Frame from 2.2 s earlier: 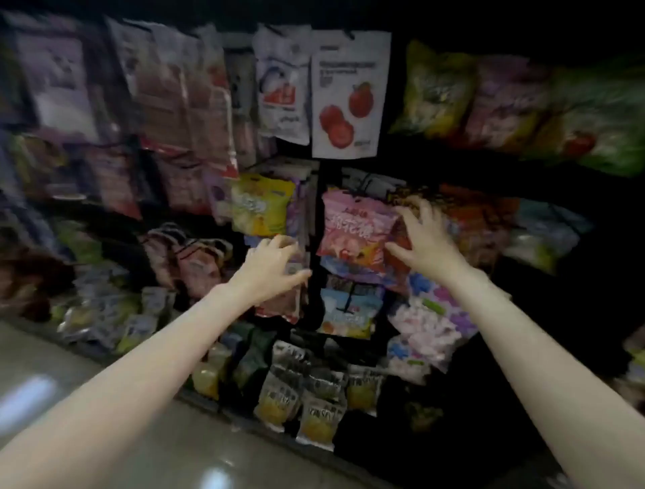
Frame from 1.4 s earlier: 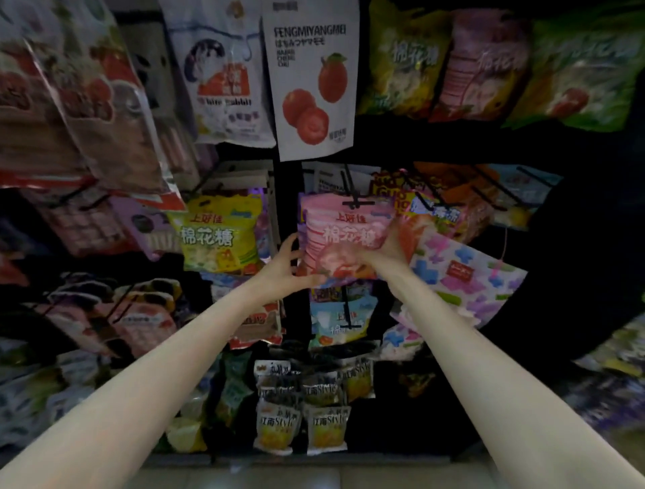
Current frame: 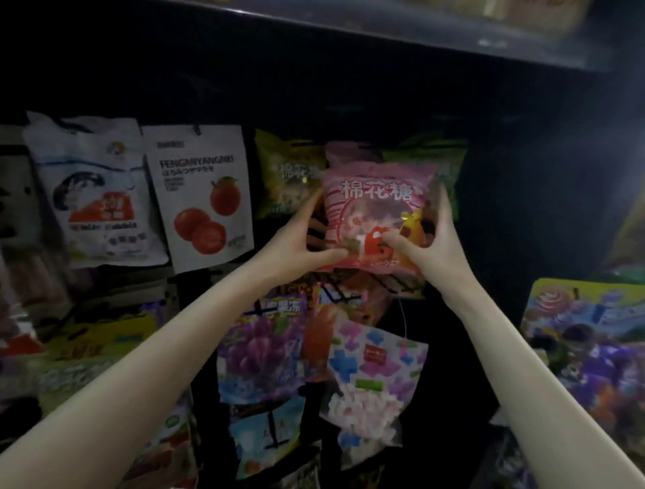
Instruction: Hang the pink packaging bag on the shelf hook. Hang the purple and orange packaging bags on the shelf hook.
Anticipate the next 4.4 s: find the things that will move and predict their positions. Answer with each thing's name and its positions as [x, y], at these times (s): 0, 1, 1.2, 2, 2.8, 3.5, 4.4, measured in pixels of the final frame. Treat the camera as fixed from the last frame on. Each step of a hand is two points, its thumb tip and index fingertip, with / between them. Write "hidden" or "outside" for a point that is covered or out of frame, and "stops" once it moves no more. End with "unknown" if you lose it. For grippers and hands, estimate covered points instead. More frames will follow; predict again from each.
pink marshmallow bag: [376, 217] [422, 200] [428, 213] [393, 193] [377, 194] stops
colorful cross-patterned bag with handles: [373, 381] [373, 381] [373, 381] [373, 381] [376, 382] outside [376, 438]
left hand: [350, 247]/[327, 180] [395, 167]/[379, 136] [412, 171]/[401, 143] [404, 180]/[392, 151] [361, 318]/[355, 311] [378, 427]/[390, 430] [364, 395]/[363, 391]
right hand: [374, 230]/[432, 180] [438, 222]/[466, 171] [443, 234]/[474, 172] [409, 201]/[435, 161] [397, 342]/[395, 337] [429, 427]/[423, 425] [393, 402]/[393, 411]

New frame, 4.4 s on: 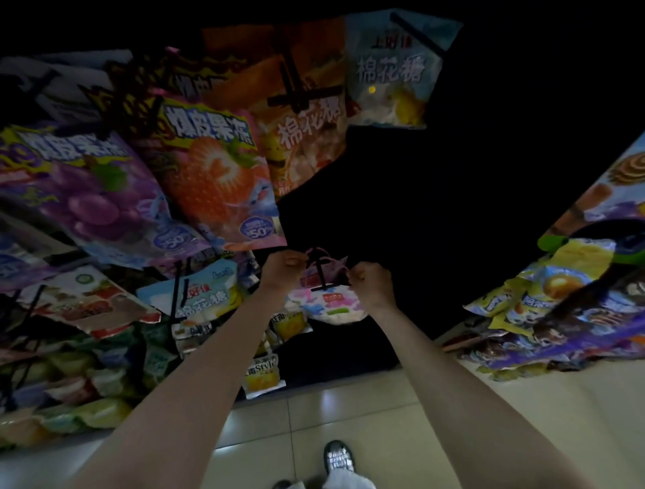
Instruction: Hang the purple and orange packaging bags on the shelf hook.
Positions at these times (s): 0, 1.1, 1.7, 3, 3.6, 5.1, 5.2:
colorful cross-patterned bag with handles: [329, 300] [313, 305] stops
purple grape jelly pouch: [96, 197] [96, 197] [96, 197] [92, 273] [232, 375] [243, 344] [239, 348]
orange marshmallow bag: [297, 126] [279, 118] [284, 133] [283, 119] stops
blue marshmallow bag: [197, 294] [197, 294] [197, 294] [197, 294] [207, 294] [161, 392] [159, 388]
left hand: [303, 265]/[307, 258] [131, 231]/[134, 197] [158, 233]/[163, 194] outside [131, 304]/[135, 277] [88, 388]/[91, 382] [90, 386]/[93, 381]
right hand: [349, 270]/[349, 279] [272, 144]/[287, 137] [272, 147]/[313, 133] [24, 198]/[66, 243] [215, 346]/[234, 357] [222, 316]/[233, 335] [214, 324]/[227, 341]

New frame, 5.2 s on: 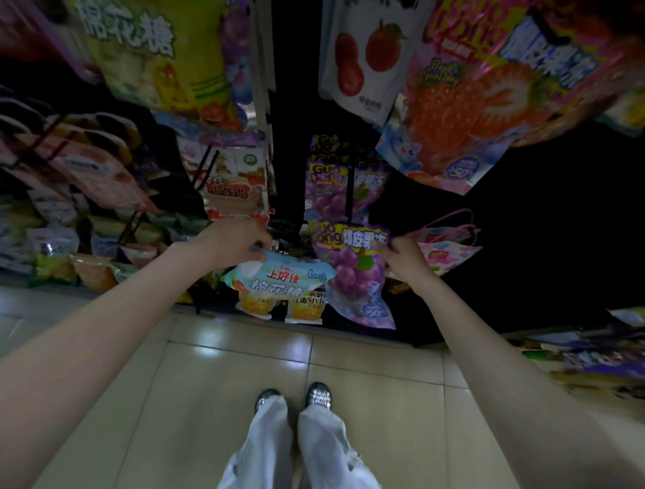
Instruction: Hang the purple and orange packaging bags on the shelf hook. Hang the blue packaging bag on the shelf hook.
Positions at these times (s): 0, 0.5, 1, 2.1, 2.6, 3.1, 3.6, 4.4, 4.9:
purple grape jelly pouch: [355, 272] [353, 265] [344, 242] [336, 224] stops
strawberry jelly pouch: [479, 93] [479, 93] [479, 93] [479, 93] [479, 93] [479, 93] [479, 93] [479, 93] [500, 94]
blue marshmallow bag: [279, 279] [287, 275] [296, 270] [609, 187] outside outside outside outside outside
left hand: [269, 252]/[266, 250] [280, 249]/[276, 244] [289, 244]/[283, 241] outside outside outside outside [504, 149]/[505, 130] [377, 157]/[392, 127]
right hand: [370, 241]/[383, 260] [370, 228]/[379, 246] [371, 209]/[378, 228] outside outside outside outside [577, 128]/[581, 115] [498, 119]/[488, 114]

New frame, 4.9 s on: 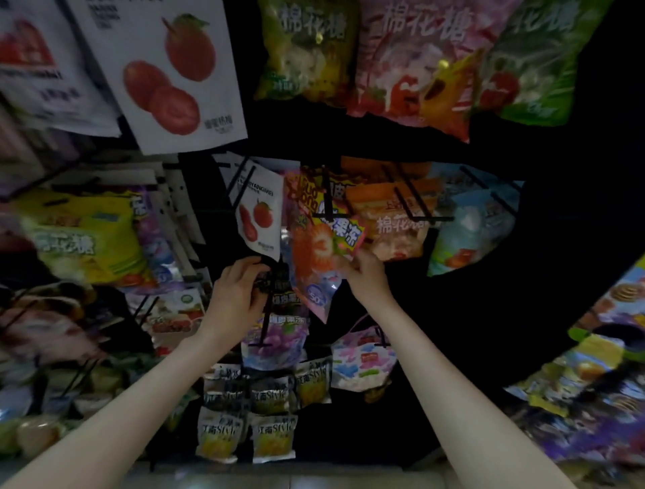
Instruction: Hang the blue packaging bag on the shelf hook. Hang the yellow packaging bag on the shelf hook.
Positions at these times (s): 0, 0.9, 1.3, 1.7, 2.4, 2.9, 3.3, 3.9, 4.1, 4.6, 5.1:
strawberry jelly pouch: [322, 242] [267, 239] stops
yellow marshmallow bag: [81, 240] [81, 240] [81, 240] [81, 240] [81, 240] [92, 242] [70, 266] [151, 271] [176, 233] [325, 63] [313, 17]
white bayberry pouch: [257, 207] [257, 207] [258, 208] [223, 211] [246, 208] stops
left hand: [257, 292]/[266, 269] [124, 282]/[133, 258] [139, 267]/[149, 242] [140, 269]/[154, 249] [65, 266]/[48, 223] [40, 252]/outside outside [47, 271]/[107, 187] [52, 214]/[116, 115] [263, 80]/outside [258, 16]/outside
right hand: [335, 254]/[333, 250] [243, 260]/[248, 224] [259, 238]/[284, 212] [202, 250]/[237, 215] [156, 271]/[184, 231] [104, 214]/[105, 217] [93, 214]/[88, 212] [231, 224]/[235, 239] [271, 193]/[283, 223] [317, 104]/[448, 3] [318, 49]/outside

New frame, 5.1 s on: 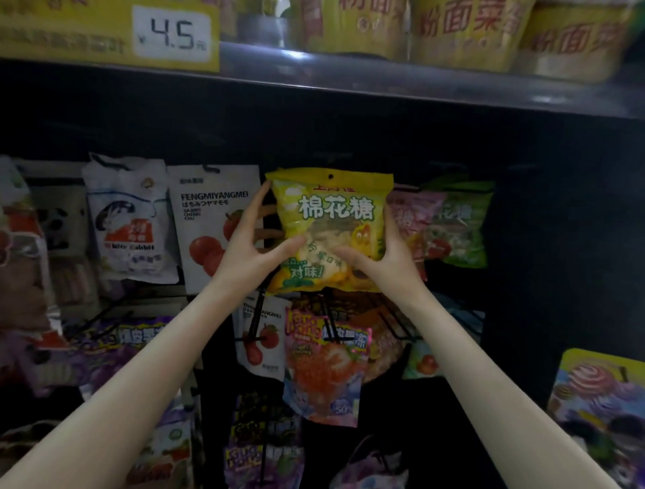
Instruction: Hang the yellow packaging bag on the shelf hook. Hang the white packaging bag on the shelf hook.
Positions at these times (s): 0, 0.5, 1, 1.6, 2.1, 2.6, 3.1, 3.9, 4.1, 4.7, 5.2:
yellow marshmallow bag: [331, 230] [328, 244] [330, 231] [328, 220] stops
white bayberry pouch: [262, 338] [262, 338] [262, 338] [262, 338] [264, 331] [256, 341] [249, 399] [270, 298] [293, 288] [218, 230] [226, 235]
white bayberry pouch: [215, 227] [215, 227] [215, 227] [215, 227] [215, 227] [215, 227] [215, 227] [217, 210] [227, 213] hidden hidden
left hand: [306, 236]/[270, 177] [304, 243]/[273, 199] [329, 208]/[330, 176] [224, 325]/[234, 301] [198, 365]/[210, 326] [221, 364]/[246, 326] [200, 368]/[206, 331] [229, 270]/[225, 231] [235, 283]/[236, 235] [190, 201]/[201, 164] [204, 202]/[210, 164]
right hand: [333, 244]/[377, 190] [328, 256]/[376, 203] [319, 248]/[374, 197] [273, 329]/[273, 292] [259, 328]/[284, 307] [275, 322]/[274, 330] [284, 353]/[274, 354] [297, 225]/[290, 240] [319, 217]/[313, 224] [257, 172]/[248, 176] [260, 176]/[248, 177]

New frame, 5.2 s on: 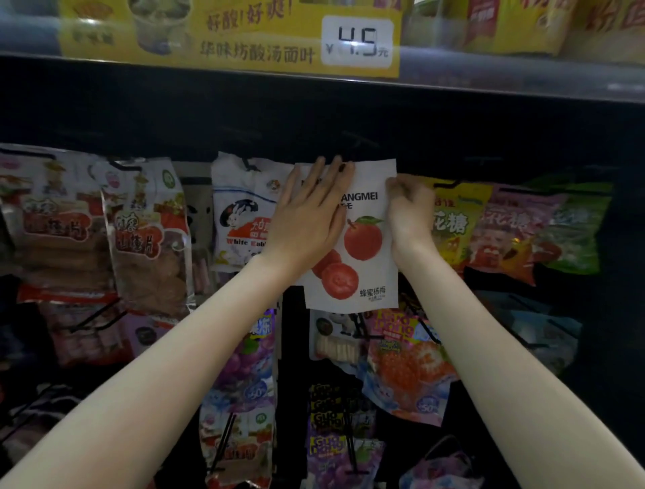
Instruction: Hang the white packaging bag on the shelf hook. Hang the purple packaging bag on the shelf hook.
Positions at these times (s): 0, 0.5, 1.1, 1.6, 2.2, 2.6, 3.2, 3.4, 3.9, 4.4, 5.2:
strawberry jelly pouch: [406, 368] [406, 368] [406, 368] [406, 368] [406, 368] [406, 368] [406, 368] [406, 368] [406, 368] [406, 368] [405, 355]
white bayberry pouch: [349, 235] [333, 224] [329, 238] stops
purple grape jelly pouch: [247, 363] [247, 363] [247, 363] [210, 361] [181, 405] outside [346, 481] [353, 482] outside [353, 474] [354, 464]
left hand: [342, 203]/[344, 166] [319, 244]/[330, 204] [192, 361]/[207, 329] [116, 376]/[143, 336] [148, 402]/[171, 367] [271, 469]/[270, 467] [329, 454]/[326, 466] [336, 453]/[331, 465] [336, 452]/[332, 465] [329, 431]/[333, 439] [348, 384]/[358, 367]
right hand: [391, 178]/[380, 179] [366, 226]/[375, 201] [263, 343]/[271, 308] [236, 337]/[271, 298] [224, 371]/[223, 367] outside/[318, 488] [368, 456]/[370, 453] [371, 455]/[374, 453] [370, 462]/[373, 462] [377, 449]/[375, 446] [413, 382]/[414, 376]

